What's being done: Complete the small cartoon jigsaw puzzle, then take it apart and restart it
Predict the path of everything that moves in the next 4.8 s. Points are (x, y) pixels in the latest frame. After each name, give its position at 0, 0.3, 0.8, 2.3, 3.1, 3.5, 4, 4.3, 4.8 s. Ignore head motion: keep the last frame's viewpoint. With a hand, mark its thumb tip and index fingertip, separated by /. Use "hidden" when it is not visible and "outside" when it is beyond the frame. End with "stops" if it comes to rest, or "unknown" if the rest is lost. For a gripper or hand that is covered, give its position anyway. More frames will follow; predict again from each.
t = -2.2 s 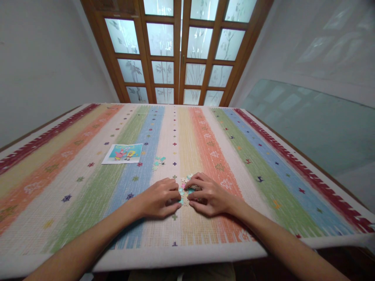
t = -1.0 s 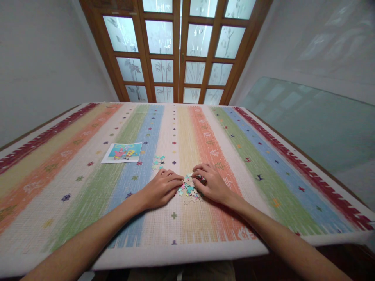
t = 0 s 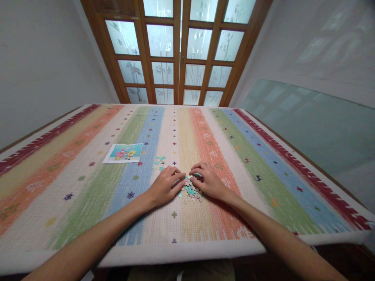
light blue jigsaw piece: (188, 176) (186, 178) (154, 153) (152, 156) stops
left hand: (185, 183)/(188, 179) (186, 182)/(188, 179) (151, 152)/(151, 156) (174, 175)/(176, 174) (186, 189)/(189, 188) (182, 183)/(184, 183) (181, 181)/(183, 182) (179, 179)/(181, 180) (179, 186)/(179, 188)
right hand: (191, 179)/(190, 178) (190, 177)/(190, 179) (194, 176)/(191, 178) (194, 182)/(190, 183) (195, 175)/(195, 178) (189, 192)/(190, 188) (190, 184)/(186, 182) (190, 185)/(186, 184) (194, 190)/(190, 189)

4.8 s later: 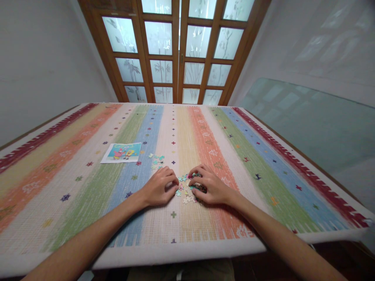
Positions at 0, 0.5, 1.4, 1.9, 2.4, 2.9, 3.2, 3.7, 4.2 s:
pale jigsaw piece: hidden (180, 185) (174, 174) (150, 160) (149, 161) (149, 162) (149, 162) (149, 162) hidden
turquoise jigsaw piece: hidden hidden hidden hidden hidden (188, 191) (187, 183) (186, 186) (161, 165)
left hand: (178, 186)/(178, 188) (177, 188)/(181, 189) (173, 173)/(172, 177) (148, 160)/(146, 163) (162, 167)/(162, 169) (185, 192)/(187, 193) (182, 187)/(185, 189) (187, 191)/(187, 187) (161, 167)/(160, 171)
right hand: (193, 190)/(189, 189) (191, 188)/(189, 186) (189, 183)/(189, 184) (193, 178)/(192, 182) (192, 191)/(190, 189) (190, 192)/(193, 192) (191, 184)/(192, 187) (194, 190)/(187, 193) (193, 181)/(189, 185)

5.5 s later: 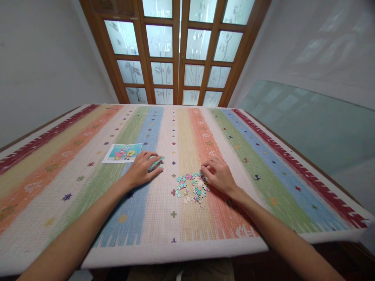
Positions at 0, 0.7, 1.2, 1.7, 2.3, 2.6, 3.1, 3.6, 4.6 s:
pale green jigsaw piece: hidden (196, 177) (189, 182) (156, 154) (153, 153) (154, 153) hidden hidden hidden
left hand: (161, 168)/(162, 160) (168, 171)/(172, 167) (187, 189)/(189, 185) (155, 155)/(157, 156) (151, 153)/(152, 153) (148, 153)/(155, 152) (146, 155)/(154, 155) (144, 154)/(152, 150) (190, 186)/(190, 182)
right hand: (203, 167)/(203, 171) (197, 179)/(196, 180) (192, 182)/(190, 185) (194, 176)/(192, 178) (197, 172)/(196, 175) (200, 170)/(199, 173) (201, 169)/(199, 171) (203, 171)/(201, 172) (195, 174)/(193, 174)

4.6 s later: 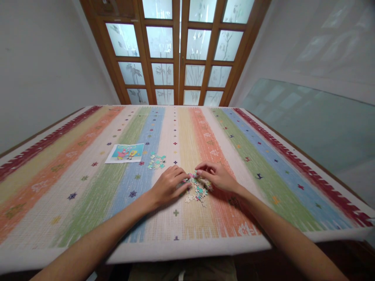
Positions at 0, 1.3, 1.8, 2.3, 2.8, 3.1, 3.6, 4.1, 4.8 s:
teal jigsaw piece: (192, 180) (178, 156) (158, 152) hidden hidden hidden hidden hidden hidden
left hand: (192, 184)/(191, 181) (178, 159)/(178, 156) (158, 154)/(159, 151) (157, 154)/(159, 154) (187, 179)/(192, 177) (188, 182)/(192, 182) (194, 184)/(198, 181) (196, 185)/(198, 181) (195, 182)/(195, 179)
right hand: (197, 173)/(195, 173) (196, 170)/(198, 172) (198, 171)/(200, 173) (202, 172)/(202, 172) (204, 183)/(198, 181) (204, 185)/(200, 183) (200, 180)/(200, 181) (199, 180)/(198, 181) (197, 179)/(194, 180)

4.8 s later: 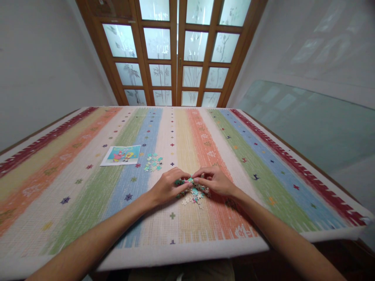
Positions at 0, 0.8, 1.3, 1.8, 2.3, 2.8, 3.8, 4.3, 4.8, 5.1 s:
teal jigsaw piece: (191, 180) (160, 155) (160, 156) hidden hidden hidden hidden hidden hidden hidden
left hand: (191, 185)/(192, 181) (158, 156)/(162, 156) (160, 157)/(161, 157) (160, 156)/(161, 156) (184, 178)/(187, 179) (185, 183)/(190, 183) (181, 183)/(183, 184) (180, 187)/(187, 186) (194, 196)/(198, 195) (192, 191)/(193, 193)
right hand: (194, 181)/(191, 182) (195, 177)/(193, 178) (196, 175)/(194, 178) (196, 177)/(193, 178) (194, 178)/(191, 180) (197, 175)/(195, 178) (197, 183)/(191, 184) (200, 184)/(193, 184) (202, 187)/(200, 186) (200, 184)/(196, 182)

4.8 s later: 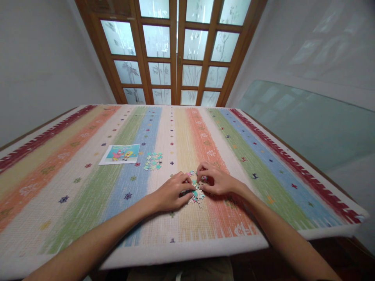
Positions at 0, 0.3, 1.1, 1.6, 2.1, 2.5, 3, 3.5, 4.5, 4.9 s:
pale green jigsaw piece: hidden (191, 188) (166, 156) stops
left hand: (193, 195)/(198, 194) (192, 190)/(193, 192) (164, 155)/(165, 157) (165, 156)/(166, 157) (165, 158)/(166, 158) (166, 157)/(168, 155) (194, 190)/(193, 191) (187, 179)/(187, 181) (166, 160)/(166, 164) (171, 164)/(174, 166)
right hand: (201, 186)/(199, 185) (199, 183)/(195, 181) (196, 187)/(192, 186) (195, 188)/(192, 186) (195, 188)/(193, 186) (196, 189)/(192, 187) (195, 189)/(196, 188) (195, 187)/(197, 186) (204, 168)/(204, 173) (206, 178)/(200, 178)

